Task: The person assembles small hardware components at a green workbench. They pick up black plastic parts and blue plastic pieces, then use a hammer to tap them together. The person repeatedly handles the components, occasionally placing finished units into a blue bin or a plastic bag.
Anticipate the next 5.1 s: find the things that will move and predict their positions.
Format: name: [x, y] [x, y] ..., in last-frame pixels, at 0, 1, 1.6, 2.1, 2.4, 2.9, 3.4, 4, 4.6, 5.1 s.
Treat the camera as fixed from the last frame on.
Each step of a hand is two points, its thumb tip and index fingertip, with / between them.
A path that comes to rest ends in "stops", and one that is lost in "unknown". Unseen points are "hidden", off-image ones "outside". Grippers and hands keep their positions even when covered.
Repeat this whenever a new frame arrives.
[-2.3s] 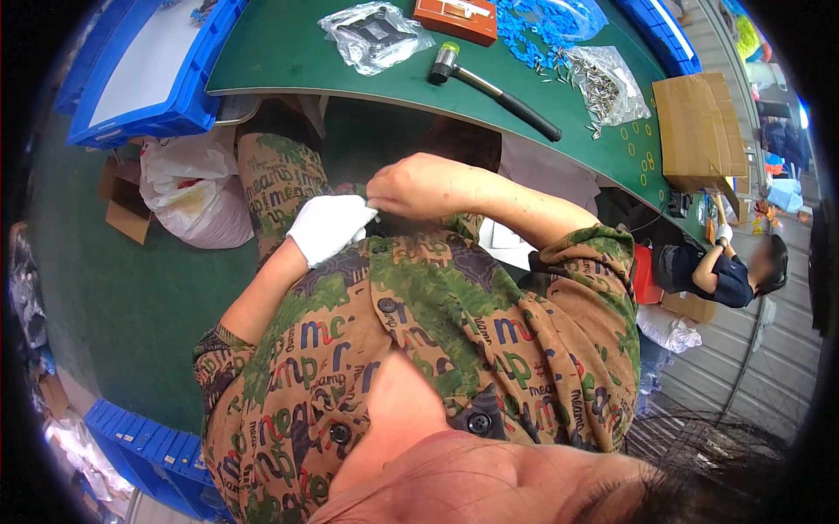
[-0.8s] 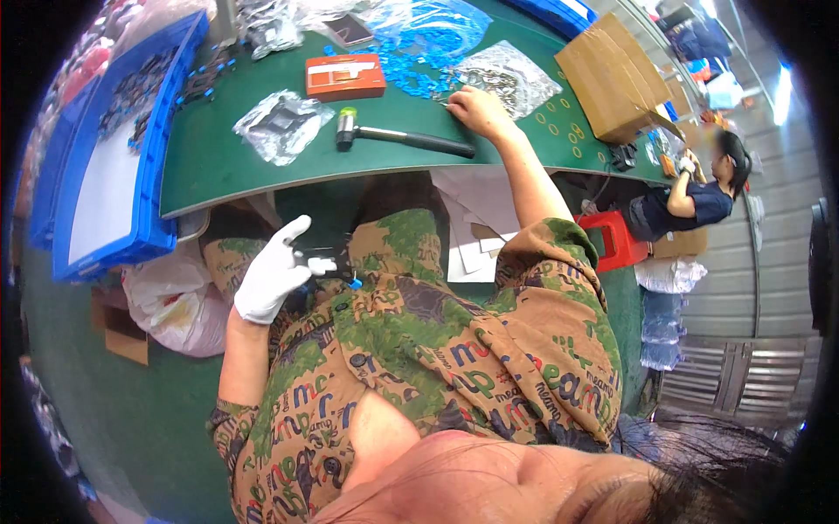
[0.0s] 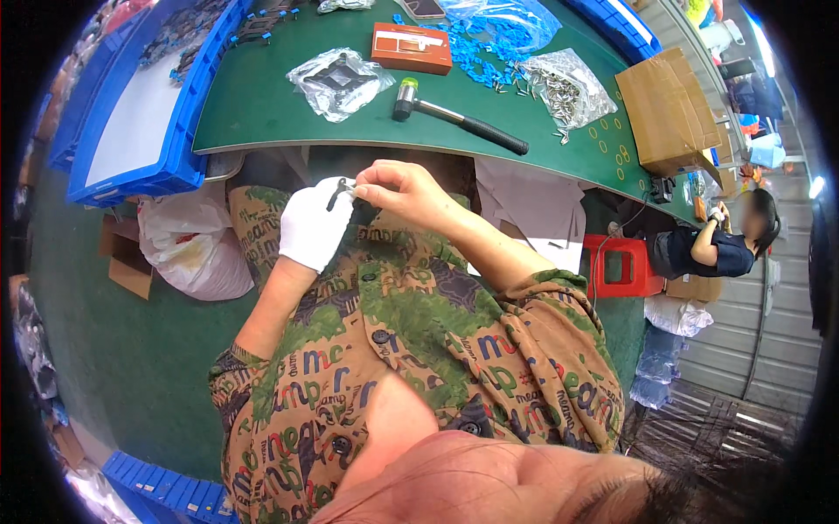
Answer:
black bracket with blue corner clips: [343, 200] [340, 244] [353, 252] [348, 256] [349, 255] [351, 251] [355, 253] [360, 255] [361, 264] [362, 269]
left hand: [348, 194]/[345, 183] [342, 221]/[354, 226] [348, 236]/[355, 247] [341, 233]/[350, 245] [341, 234]/[350, 245] [347, 234]/[354, 244] [353, 237]/[356, 251] [360, 243]/[359, 250] [364, 252]/[363, 260] [365, 258]/[364, 263]
right hand: [360, 194]/[359, 188] [353, 208]/[344, 200] [356, 224]/[345, 218] [482, 90]/[479, 86] [492, 92]/[490, 88] [486, 98]/[483, 88] [383, 201]/[371, 192] [364, 228]/[353, 226] [361, 243]/[355, 238] [360, 247]/[355, 242]

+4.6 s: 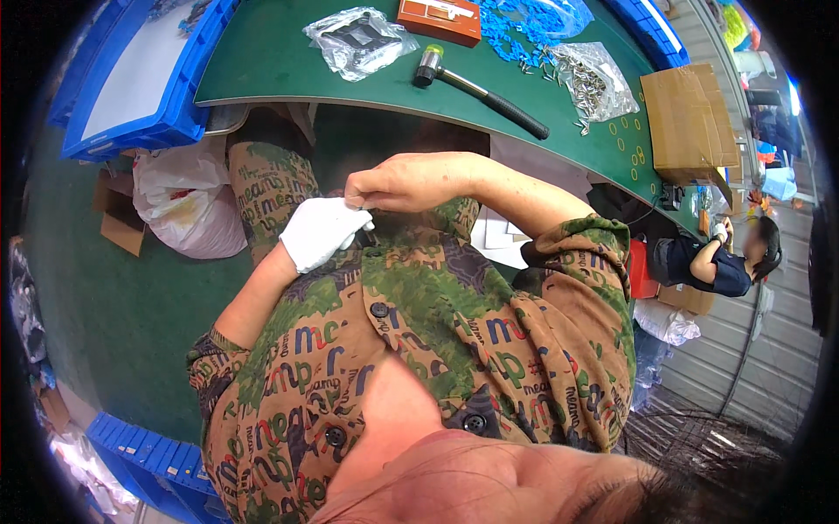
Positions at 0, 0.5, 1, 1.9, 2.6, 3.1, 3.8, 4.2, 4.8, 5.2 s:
black bracket with blue corner clips: [363, 232] [363, 237] [361, 238] [305, 182] [337, 186] [350, 187] [360, 191] [345, 183] [355, 221] [358, 225]
left hand: [368, 220]/[365, 228] [368, 226]/[365, 231] [363, 218]/[363, 233] [293, 182]/[307, 153] [335, 163]/[349, 151] [344, 170]/[358, 161] [356, 171]/[353, 184] [336, 171]/[342, 172] [341, 206]/[354, 211] [342, 211]/[355, 215]
right hand: [367, 210]/[361, 204] [365, 214]/[360, 208] [366, 215]/[350, 211] [522, 67]/[523, 63] [520, 83]/[521, 79] [507, 68]/[505, 64] [356, 164]/[353, 161] [342, 160]/[335, 149] [351, 187]/[337, 183] [352, 194]/[337, 190]

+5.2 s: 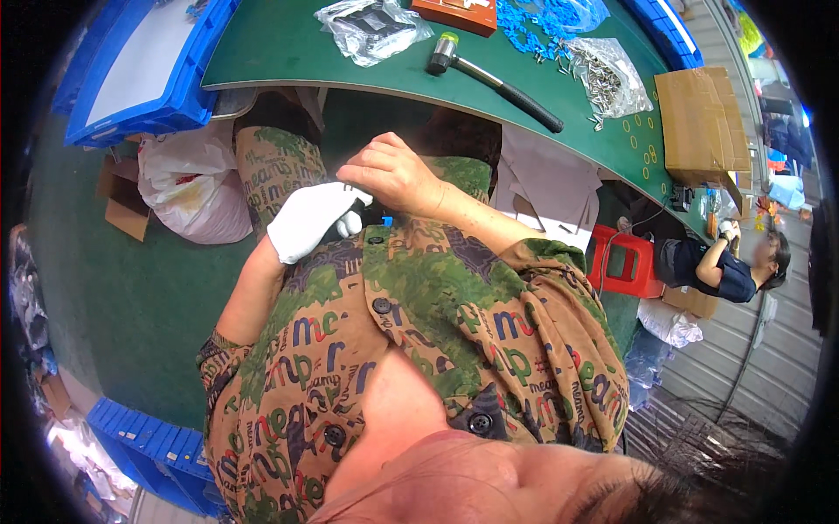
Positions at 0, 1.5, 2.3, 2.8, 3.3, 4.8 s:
black bracket with blue corner clips: [366, 212] [362, 213] [358, 228] [354, 230] [353, 227] [381, 209]
left hand: [350, 198]/[363, 202] [355, 192]/[366, 203] [353, 206]/[368, 218] [349, 206]/[365, 215] [349, 204]/[364, 215] [376, 194]/[381, 206]
right hand: [360, 181]/[345, 176] [524, 48]/[523, 45] [510, 39]/[520, 39] [518, 39]/[524, 40] [508, 50]/[514, 53] [388, 175]/[393, 169]

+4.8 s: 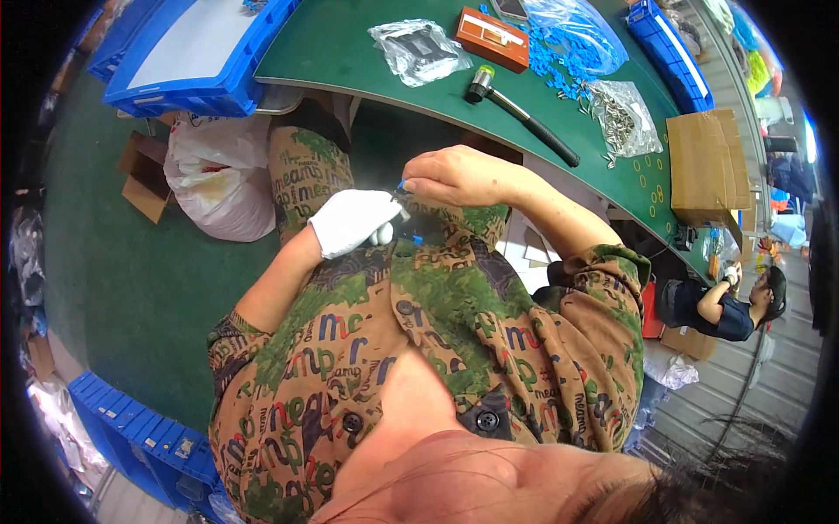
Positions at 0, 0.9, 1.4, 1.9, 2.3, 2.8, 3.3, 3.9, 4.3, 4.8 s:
mallet with yellow tip and black handle: [520, 114] [520, 114] [520, 114] [506, 115] [557, 102] [546, 26] [565, 17] [553, 68] [553, 71] [555, 26]
black bracket with blue corner clips: [400, 223] [399, 230] [392, 230] [414, 39] [469, 10] [488, 8] [479, 13] outside outside [476, 15]
left hand: [397, 207]/[400, 220] [398, 215]/[392, 232] [392, 220]/[401, 227] [413, 52]/[423, 37] [473, 7]/[468, 13] [481, 10]/[476, 14] [477, 13]/[471, 16] [463, 3]/outside outside [469, 9]/outside
right hand: [412, 188]/[416, 185] [402, 207]/[412, 204] [389, 208]/[413, 222] [506, 125]/[517, 115] [543, 120]/[538, 118] [549, 50]/[553, 32] [556, 45]/[564, 26] [546, 95]/[559, 75] [544, 96]/[557, 77] [548, 51]/[559, 32]

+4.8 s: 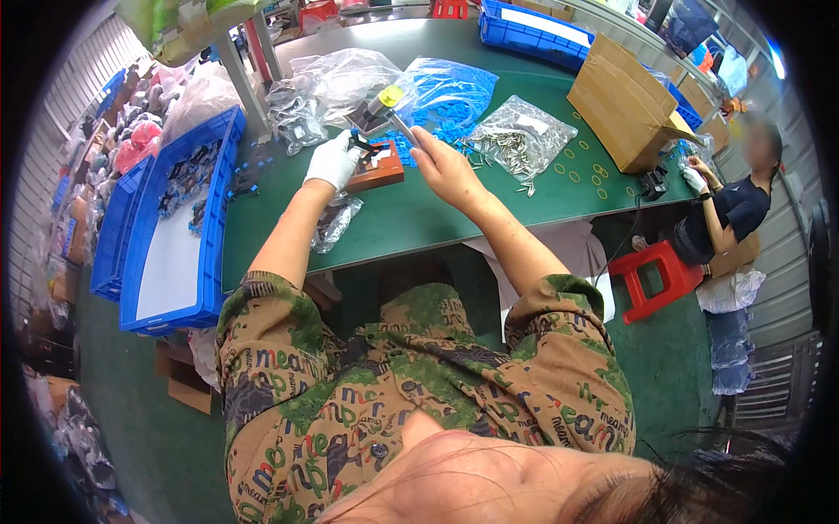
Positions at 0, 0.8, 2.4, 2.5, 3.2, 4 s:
mallet with yellow tip and black handle: [406, 131] [416, 119] [454, 203] stops
black bracket with blue corner clips: [366, 149] [363, 149] [246, 209] stops
plain black bracket: hidden hidden [323, 215] [323, 215] [327, 234] [353, 273]
small clear plastic bag: hidden hidden [320, 216] [321, 216] [329, 237] [354, 268]
left hand: [359, 149]/[353, 139] [355, 147]/[350, 137] [310, 273]/[315, 267] [316, 280]/[323, 274] [312, 278]/[347, 272] [353, 275]/[363, 267]
right hand: [414, 154]/[415, 130] [425, 140]/[424, 117] [331, 245]/[331, 235] [333, 246]/[333, 236] [349, 257]/[341, 253] [367, 278]/[373, 291]

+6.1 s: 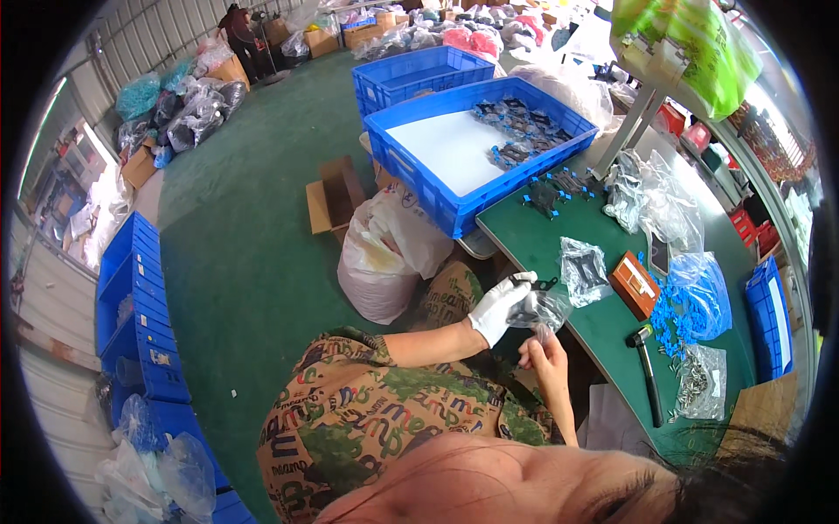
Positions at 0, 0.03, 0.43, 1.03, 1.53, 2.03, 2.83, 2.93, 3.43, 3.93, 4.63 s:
plain black bracket: [537, 303] [539, 304] [545, 314] [534, 315] [517, 305] [547, 274] [558, 239] [562, 240] [562, 242] [480, 123] [372, 76]
small clear plastic bag: [543, 312] [544, 312] [554, 323] [560, 319] [644, 333] [635, 329] [582, 297] stops
left hand: [525, 286]/[533, 279] [526, 289]/[533, 280] [528, 309]/[537, 301] [527, 306]/[537, 298] [508, 286]/[519, 283] [536, 255]/[550, 257] [556, 223]/[565, 226] [558, 225]/[567, 228] [558, 229]/[568, 231] [478, 100]/[483, 96] [370, 57]/[354, 57]
right hand: [536, 339]/[532, 327] [533, 338]/[527, 329] [570, 336]/[561, 337] [572, 333]/[559, 336] [644, 344]/[644, 343] [636, 344]/[647, 332] [589, 320]/[592, 314] stops

